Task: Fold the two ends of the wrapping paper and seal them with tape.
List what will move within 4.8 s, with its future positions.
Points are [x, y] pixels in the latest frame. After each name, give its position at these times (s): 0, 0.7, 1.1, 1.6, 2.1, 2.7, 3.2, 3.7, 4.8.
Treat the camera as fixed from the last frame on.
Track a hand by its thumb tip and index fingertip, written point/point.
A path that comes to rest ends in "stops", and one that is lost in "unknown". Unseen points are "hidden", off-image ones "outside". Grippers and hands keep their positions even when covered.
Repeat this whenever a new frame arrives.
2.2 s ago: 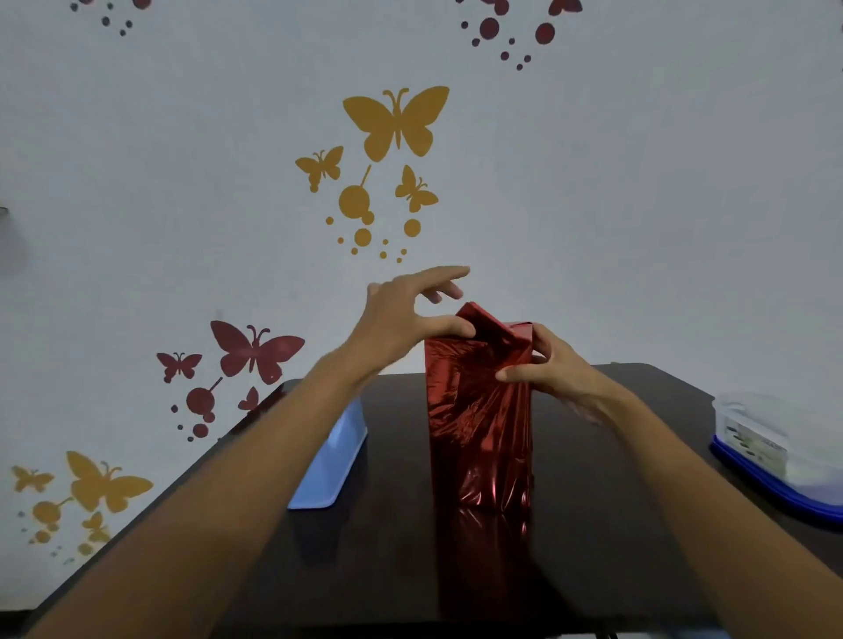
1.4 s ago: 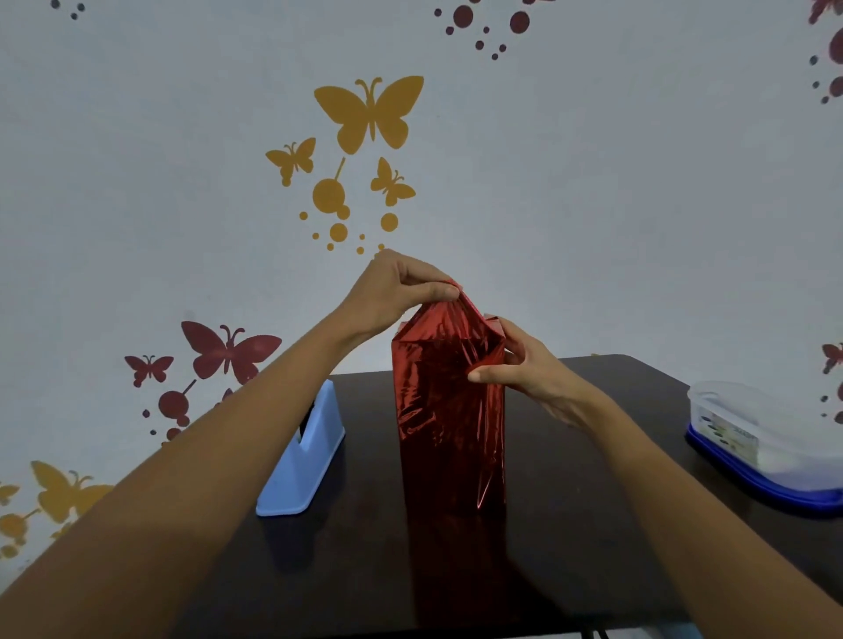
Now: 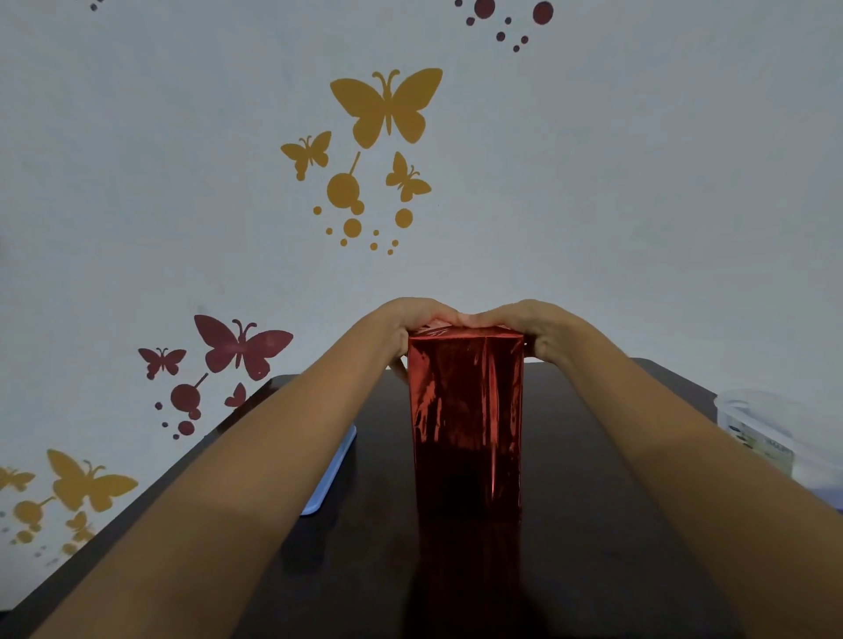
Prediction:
left hand: [478, 333]/[457, 348] [300, 422]/[269, 456] [302, 425]/[294, 434] [294, 425]/[299, 431] [293, 482]/[278, 476] [486, 289]/[486, 289] [478, 313]/[479, 307] [475, 316]/[473, 309] [462, 325]/[451, 331]
right hand: [456, 323]/[472, 331] [461, 327]/[472, 331] [459, 325]/[467, 327] [460, 324]/[471, 325] [462, 324]/[471, 327] [463, 323]/[471, 328] [470, 322]/[475, 327] [471, 320]/[471, 327] [472, 316]/[478, 304]

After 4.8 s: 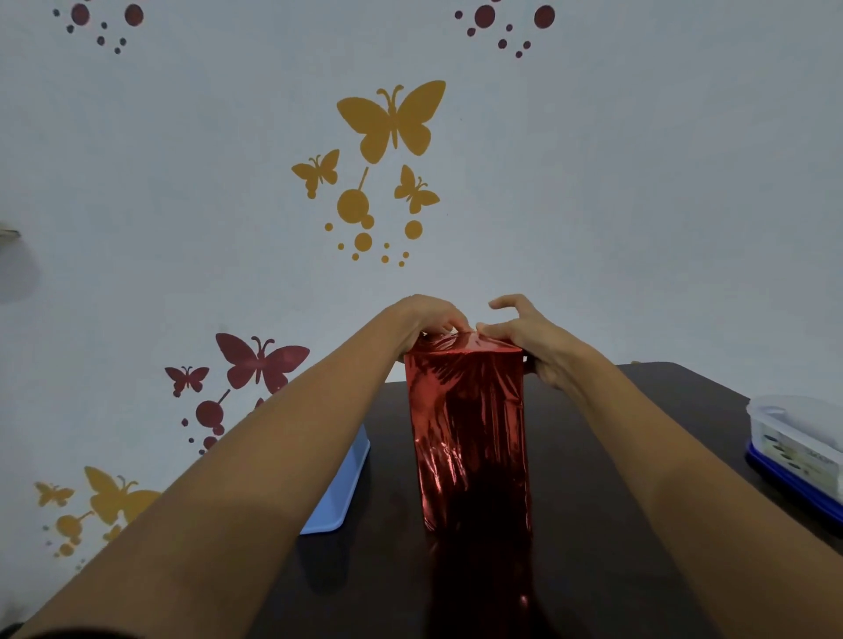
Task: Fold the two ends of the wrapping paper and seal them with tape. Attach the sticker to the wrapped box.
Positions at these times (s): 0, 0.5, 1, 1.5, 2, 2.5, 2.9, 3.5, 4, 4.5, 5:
box wrapped in red foil: [470, 432] [469, 431] [471, 432] [480, 477] [473, 472] [478, 467] stops
white printed sticker: hidden hidden hidden hidden hidden hidden hidden outside [834, 416] [483, 491] [422, 504]
left hand: [468, 336]/[457, 343] [454, 292]/[463, 318] [455, 466]/[451, 406] [431, 415]/[456, 449] [419, 420]/[466, 448] [454, 384]/[453, 377] [827, 425]/[841, 422] outside [823, 384]/[810, 370] [496, 437]/[501, 440] [444, 450]/[454, 455]
right hand: [477, 328]/[483, 315] [478, 330]/[466, 326] [501, 295]/[475, 327] [524, 401]/[512, 425] [519, 416]/[478, 447] [614, 358]/[630, 342] outside outside outside [505, 446]/[498, 447] [464, 457]/[442, 479]

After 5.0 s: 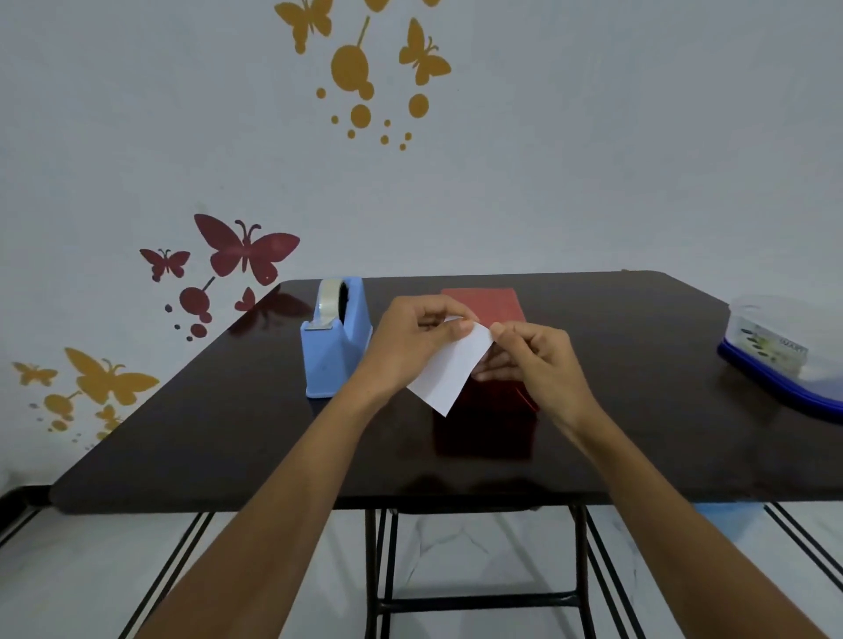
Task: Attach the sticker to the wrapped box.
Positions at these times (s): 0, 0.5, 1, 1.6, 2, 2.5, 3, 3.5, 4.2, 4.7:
white printed sticker: [448, 365] [452, 362] [460, 366] [458, 361] [456, 361] [456, 361] [457, 363] [460, 363] [462, 365] [465, 368]
left hand: [470, 319]/[480, 323] [470, 317]/[481, 317] [483, 323]/[495, 321] [496, 336]/[494, 331] [492, 336]/[491, 332] [493, 338]/[491, 334] [493, 340]/[491, 335] [496, 341]/[494, 337] [497, 344]/[495, 339] [503, 347]/[501, 344]
right hand: [491, 324]/[469, 343] [497, 334]/[484, 339] [497, 341]/[491, 346] [503, 341]/[492, 344] [506, 344]/[492, 349] [505, 345]/[492, 349] [508, 347]/[491, 349] [506, 347]/[492, 352] [512, 344]/[498, 348] [510, 351]/[501, 353]

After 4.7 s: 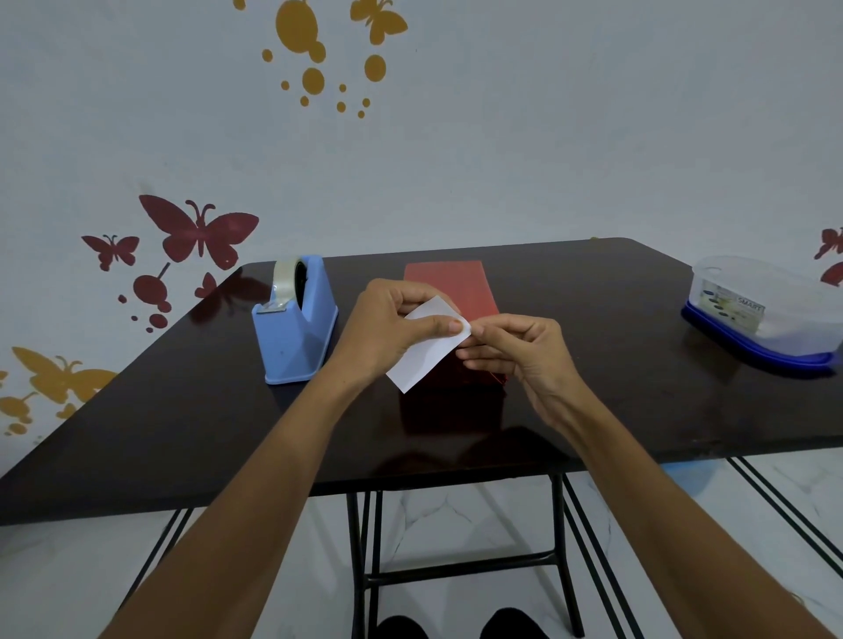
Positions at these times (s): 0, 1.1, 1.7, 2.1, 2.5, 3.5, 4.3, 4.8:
white printed sticker: [425, 345] [456, 322] [501, 294] [469, 342] [470, 360] [459, 358] stops
left hand: [463, 321]/[462, 318] [452, 284]/[448, 267] [489, 320]/[498, 282] [491, 305]/[493, 296] [499, 321]/[505, 317] [496, 329]/[502, 321] [497, 334]/[503, 326] [491, 337]/[501, 331]
right hand: [471, 325]/[462, 328] [488, 310]/[488, 311] [505, 295]/[492, 294] [503, 313]/[506, 299] [511, 315]/[505, 299] [513, 326]/[499, 330] [502, 331]/[496, 333] [509, 336]/[495, 338]

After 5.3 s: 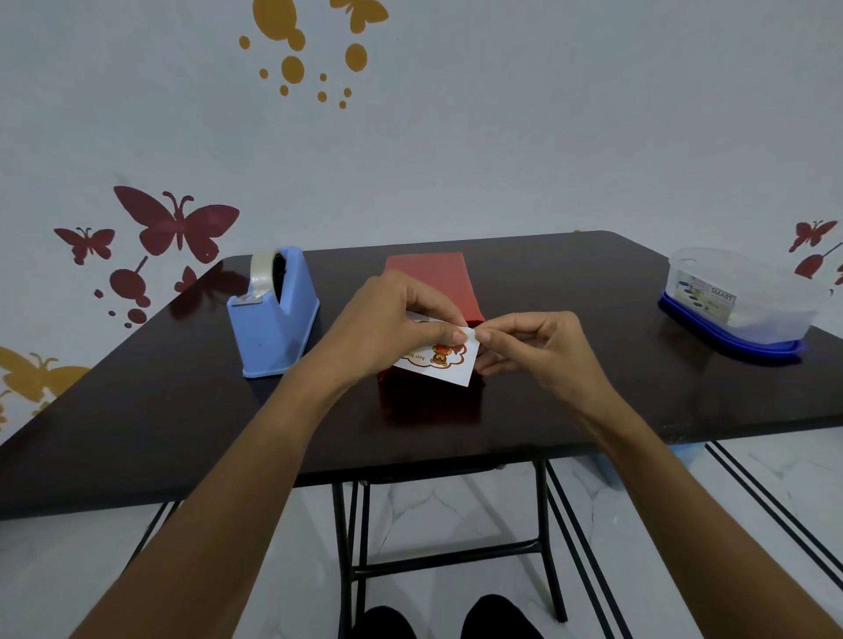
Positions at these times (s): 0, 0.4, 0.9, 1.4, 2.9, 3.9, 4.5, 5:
white printed sticker: [435, 353] [437, 360] [434, 356] [434, 366] [431, 367] [439, 366] [505, 348] [512, 388]
left hand: [467, 332]/[474, 327] [474, 342]/[481, 336] [470, 339]/[477, 334] [467, 347]/[473, 342] [471, 347]/[476, 344] [477, 346]/[482, 342] [529, 350]/[512, 301] [545, 371]/[533, 345]
right hand: [477, 334]/[468, 330] [479, 341]/[467, 343] [476, 337]/[469, 333] [473, 345]/[461, 325] [478, 351]/[471, 348] [493, 344]/[477, 345] [554, 342]/[548, 345] [538, 362]/[534, 362]

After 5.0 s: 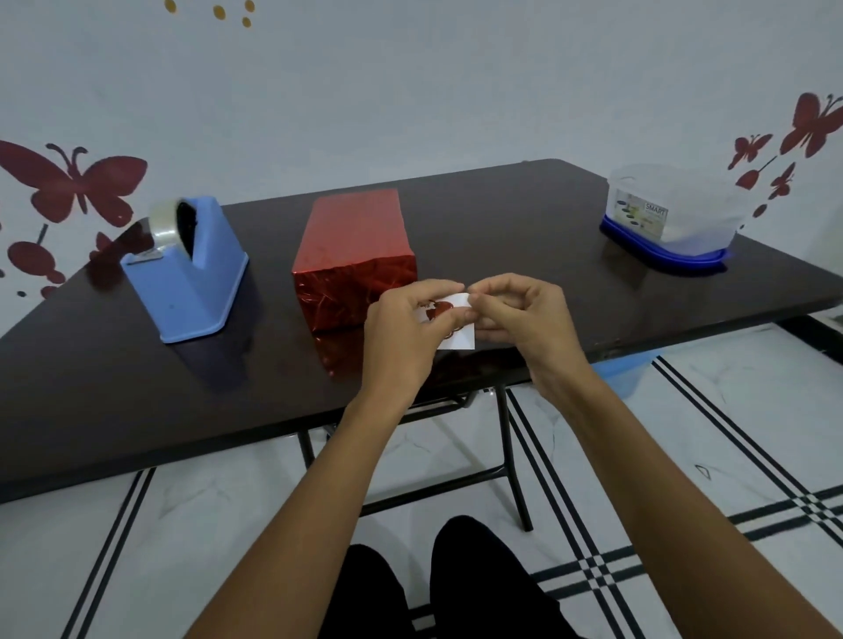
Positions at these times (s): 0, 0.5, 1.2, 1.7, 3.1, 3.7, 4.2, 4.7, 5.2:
white printed sticker: [445, 323] [440, 329] [430, 335] [425, 343] [421, 292] [420, 292] [421, 290] [425, 312] [426, 297]
left hand: [477, 302]/[464, 277] [462, 306]/[465, 295] [455, 305]/[462, 300] [457, 311]/[464, 311] [455, 309]/[465, 304] [455, 311]/[462, 302] [455, 315]/[465, 320] [446, 283]/[464, 244] [406, 300]/[409, 292]
right hand: [469, 293]/[464, 293] [469, 298]/[467, 299] [467, 305]/[458, 304] [461, 316]/[453, 316] [459, 313]/[452, 293] [460, 312]/[455, 288] [461, 313]/[449, 298] [472, 283]/[455, 291] [464, 282]/[454, 292]

